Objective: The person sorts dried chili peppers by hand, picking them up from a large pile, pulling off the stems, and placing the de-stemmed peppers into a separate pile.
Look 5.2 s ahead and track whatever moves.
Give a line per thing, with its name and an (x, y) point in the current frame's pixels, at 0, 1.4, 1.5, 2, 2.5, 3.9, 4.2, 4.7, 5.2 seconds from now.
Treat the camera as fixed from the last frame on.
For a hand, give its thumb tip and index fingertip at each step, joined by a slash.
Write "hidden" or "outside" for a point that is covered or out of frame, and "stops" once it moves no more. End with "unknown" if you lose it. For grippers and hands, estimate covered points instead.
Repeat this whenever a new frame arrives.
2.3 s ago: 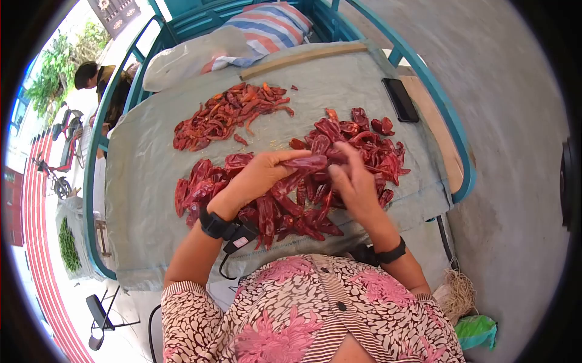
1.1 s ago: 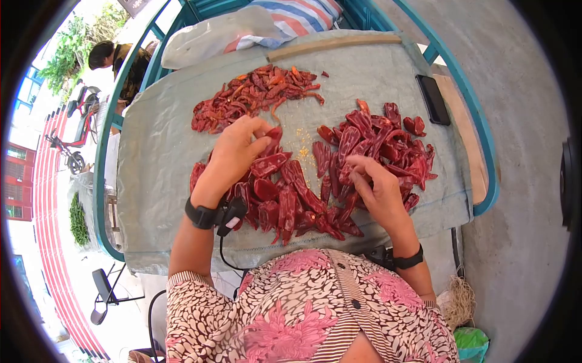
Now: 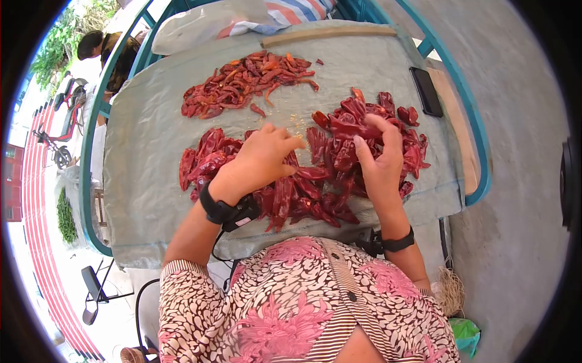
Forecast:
long dark red dried chili: hidden (328, 127) (333, 137) (338, 137) (343, 138) stops
tapered dark red dried chili: hidden hidden hidden hidden hidden (291, 201) (291, 201) (298, 195) (303, 179)
left hand: (288, 168)/(300, 148) (276, 149)/(274, 146) (271, 140)/(270, 136) (284, 208)/(299, 178) (305, 205)/(312, 199) (287, 190)/(296, 172) (274, 181)/(283, 161) (277, 187)/(294, 169) (280, 164)/(291, 143)
right hand: (357, 141)/(366, 119) (334, 145)/(337, 121) (334, 150)/(334, 128) (335, 156)/(330, 137) (334, 221)/(326, 192) (322, 201)/(323, 170) (335, 178)/(329, 163) (314, 195)/(313, 164) (316, 186)/(321, 155)

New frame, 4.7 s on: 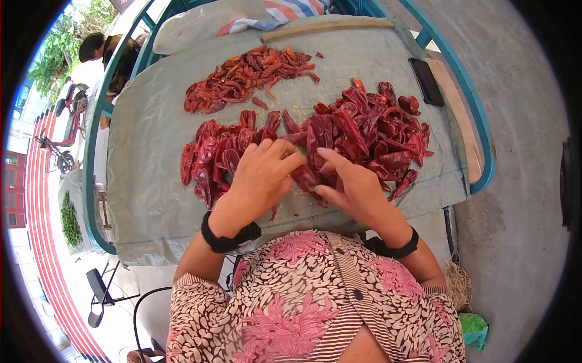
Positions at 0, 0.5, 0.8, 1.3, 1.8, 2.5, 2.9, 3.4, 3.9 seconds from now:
tapered dark red dried chili: (306, 180) (311, 162) hidden hidden hidden hidden hidden hidden hidden
flat dark red dried chili: hidden (303, 149) (316, 150) (320, 154) (320, 154) hidden hidden hidden hidden
broad dark red dried chili: hidden hidden hidden hidden hidden hidden (277, 158) (289, 174) (284, 160)
left hand: (283, 178)/(300, 159) (285, 155)/(296, 133) (279, 149)/(279, 123) (259, 138)/(262, 116) (268, 137)/(270, 113) (280, 140)/(291, 125) (263, 182)/(267, 158) (276, 178)/(284, 165) (248, 187)/(263, 164)
right hand: (321, 184)/(320, 152) (323, 175)/(327, 143) (327, 165)/(324, 140) (336, 158)/(332, 142) (337, 160)/(332, 143) (313, 206)/(305, 191) (315, 175)/(307, 150) (283, 193)/(286, 147) (303, 168)/(298, 139)

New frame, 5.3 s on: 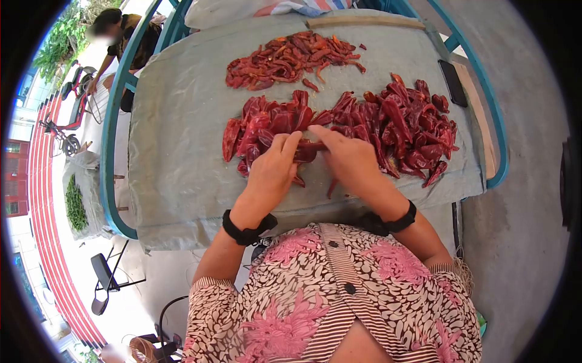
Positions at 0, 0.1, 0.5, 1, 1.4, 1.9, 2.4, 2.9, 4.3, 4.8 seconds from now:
small dark dried chili: hidden (299, 156) (316, 161) hidden hidden hidden hidden hidden hidden hidden
wide red dried chili: hidden hidden hidden hidden hidden (314, 127) (312, 145) (312, 145) (312, 145) hidden
left hand: (293, 163)/(299, 134) (287, 160)/(292, 136) (307, 168)/(311, 155) (321, 198)/(330, 182) (292, 143)/(293, 126) (299, 148)/(300, 134) (267, 136)/(257, 113) (267, 141)/(267, 127) (246, 153)/(243, 124) (248, 147)/(247, 136)
right hand: (330, 149)/(314, 128) (345, 146)/(330, 125) (333, 163)/(328, 138) (344, 138)/(344, 121) (311, 152)/(303, 131) (338, 135)/(324, 113) (324, 106)/(307, 94) (332, 91)/(316, 86) (310, 118)/(308, 114) (309, 121)/(302, 123)

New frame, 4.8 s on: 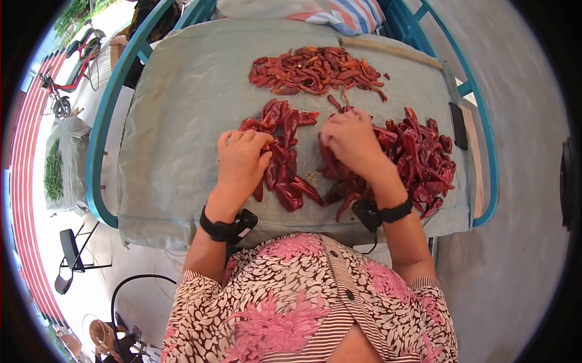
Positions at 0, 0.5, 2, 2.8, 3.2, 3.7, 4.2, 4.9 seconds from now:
glossy dark red dried chili: hidden hidden (304, 143) (332, 137) (332, 135) (333, 134) hidden hidden
wrinkled red dried chili: hidden hidden (273, 111) (273, 111) (273, 111) (272, 110) (312, 145) (330, 143)
left hand: (268, 153)/(271, 141) (269, 155)/(277, 143) (296, 136)/(299, 121) (300, 138)/(296, 119) (300, 138)/(298, 122) (275, 126)/(263, 104) (306, 154)/(305, 132) (246, 135)/(228, 106)
right hand: (334, 139)/(327, 140) (321, 125)/(311, 119) (302, 155)/(303, 126) (347, 138)/(356, 114) (343, 150)/(345, 124) (339, 149)/(339, 125) (325, 149)/(322, 126) (338, 149)/(340, 126)

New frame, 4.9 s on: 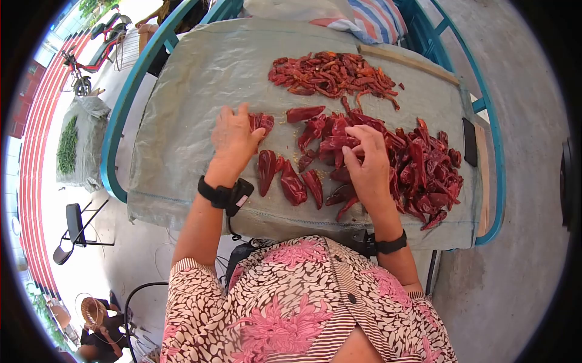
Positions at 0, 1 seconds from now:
short red dried chili: (261, 123) (275, 126)
left hand: (260, 129)/(246, 100) (284, 139)/(278, 109)
right hand: (346, 150)/(349, 128) (331, 139)/(342, 115)

